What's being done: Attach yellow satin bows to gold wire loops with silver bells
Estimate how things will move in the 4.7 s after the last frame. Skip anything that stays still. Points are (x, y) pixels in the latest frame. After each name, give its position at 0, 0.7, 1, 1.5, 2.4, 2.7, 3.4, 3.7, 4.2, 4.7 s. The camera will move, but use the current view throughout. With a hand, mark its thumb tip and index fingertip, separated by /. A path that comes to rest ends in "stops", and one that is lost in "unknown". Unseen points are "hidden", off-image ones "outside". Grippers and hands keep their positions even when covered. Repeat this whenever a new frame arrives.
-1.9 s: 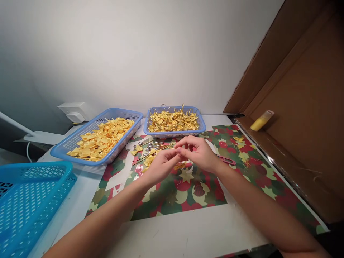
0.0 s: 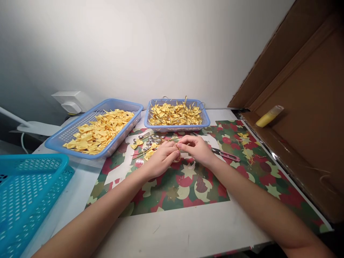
left hand: (179, 149)/(176, 163) (182, 153)/(181, 159) (183, 157)/(182, 160) (182, 148)/(179, 153) (183, 152)/(184, 153) (184, 155)/(182, 159) (197, 140)/(192, 146) (193, 136)/(190, 144) (191, 135)/(189, 143) (184, 123)/(184, 131)
right hand: (177, 145)/(178, 147) (184, 139)/(184, 143) (189, 135)/(189, 138) (191, 132)/(191, 134) (192, 131)/(192, 134) (193, 130)/(192, 133) (191, 130)/(190, 132) (188, 140)/(188, 140) (183, 152)/(183, 153) (182, 154)/(181, 154)

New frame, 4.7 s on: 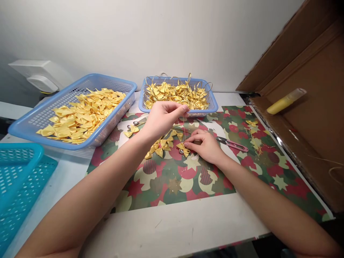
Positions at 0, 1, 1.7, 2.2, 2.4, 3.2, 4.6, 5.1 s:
yellow satin bow with gold wire loop and silver bell: (183, 149) (183, 150) (182, 149) (181, 149) (182, 149) (183, 155) (186, 158) (184, 154)
pink thread snips with black blades: (232, 144) (232, 144) (232, 144) (232, 144) (232, 144) (231, 145) (224, 139) (235, 143)
left hand: (190, 106)/(188, 117) (194, 105)/(195, 115) (198, 102)/(198, 113) (196, 99)/(196, 110) (189, 90)/(190, 102) (186, 96)/(188, 105) (182, 153)/(174, 158) (177, 164)/(165, 165)
right hand: (184, 143)/(183, 143) (185, 143)/(184, 144) (186, 143)/(185, 144) (183, 143)/(183, 145) (183, 144)/(183, 146) (227, 145)/(231, 139) (223, 141)/(225, 142) (188, 146)/(194, 154)

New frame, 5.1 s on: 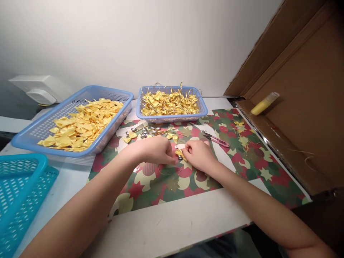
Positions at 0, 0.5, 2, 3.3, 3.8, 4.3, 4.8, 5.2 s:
yellow satin bow with gold wire loop and silver bell: (181, 155) (180, 155) (196, 136) (196, 136) (195, 153) (198, 137) stops
left hand: (174, 164)/(163, 166) (171, 140)/(168, 144) (195, 132)/(190, 139) (192, 143)/(195, 144) (199, 148)/(196, 144) (197, 138)/(190, 136) (194, 142)/(195, 138) (192, 140)/(193, 140)
right hand: (184, 148)/(189, 154) (183, 152)/(178, 154) (198, 143)/(200, 145) (202, 141)/(200, 147) (197, 145)/(193, 147) (205, 142)/(208, 148) (201, 141)/(202, 146) (201, 141)/(203, 149)

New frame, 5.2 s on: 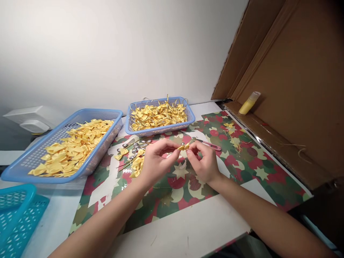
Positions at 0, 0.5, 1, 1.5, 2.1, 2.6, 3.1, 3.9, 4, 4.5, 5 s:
yellow satin bow with gold wire loop and silver bell: (184, 147) (184, 150) (184, 149) (184, 153) (185, 153) (185, 152) (182, 152) (182, 156) (182, 157) (187, 159) (189, 156)
left hand: (179, 150)/(180, 150) (179, 152)/(181, 150) (179, 152)/(180, 152) (177, 155)/(180, 157) (184, 152)/(179, 154) (183, 154)/(182, 157) (180, 152)/(178, 158) (180, 161)/(185, 153) (182, 163)/(185, 159) (194, 162)/(183, 158) (192, 159)/(192, 153)
right hand: (188, 150)/(191, 157) (190, 149)/(190, 157) (190, 152)/(191, 159) (189, 153)/(190, 160) (191, 153)/(195, 164) (188, 152)/(195, 163) (187, 153)/(192, 164) (188, 156)/(196, 161) (188, 157)/(197, 161) (193, 154)/(197, 159) (205, 145)/(209, 143)

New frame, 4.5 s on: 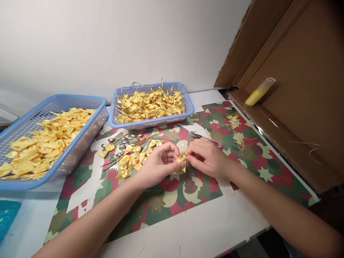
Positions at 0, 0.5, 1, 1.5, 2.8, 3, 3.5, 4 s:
pink thread snips with black blades: (207, 140) (205, 140) (201, 153) (200, 155) (199, 158) (199, 157) (200, 157) (207, 149)
left hand: (190, 165)/(178, 159) (188, 161)/(188, 152) (187, 161)/(185, 146) (187, 162)/(187, 149) (186, 162)/(187, 151) (186, 162)/(187, 151) (187, 162)/(187, 151) (187, 162)/(185, 154)
right hand: (189, 154)/(194, 160) (204, 141)/(209, 140) (202, 157)/(203, 153) (201, 158)/(200, 157) (200, 160)/(200, 160) (200, 160)/(201, 159) (201, 159)/(201, 160) (207, 152)/(208, 148)

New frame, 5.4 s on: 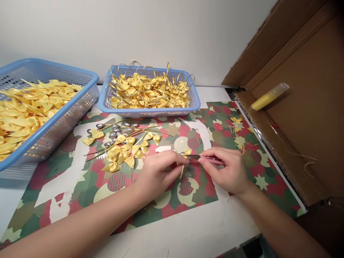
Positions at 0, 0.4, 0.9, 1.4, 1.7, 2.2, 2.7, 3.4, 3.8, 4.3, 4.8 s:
yellow satin bow with gold wire loop and silver bell: (185, 156) (185, 156) (193, 162) (187, 159) (189, 161) (192, 166) (193, 167) (192, 167) (194, 171) (190, 174) (153, 94)
pink thread snips with black blades: (207, 159) (210, 139) stops
left hand: (180, 163)/(187, 167) (186, 163)/(176, 160) (184, 168)/(185, 172) (183, 155)/(183, 156) (181, 164)/(185, 164) (185, 173)/(191, 179) (187, 166)/(187, 166) (186, 166)/(187, 170) (194, 164)/(188, 161) (188, 167)/(184, 171) (146, 93)/(146, 98)
right hand: (201, 158)/(201, 162) (207, 140)/(208, 138) (206, 142)/(203, 146) (196, 157)/(195, 156) (195, 165)/(202, 167) (194, 165)/(201, 174) (198, 165)/(207, 179) (204, 163)/(200, 172) (201, 163)/(201, 175) (195, 163)/(197, 172) (205, 149)/(200, 153)

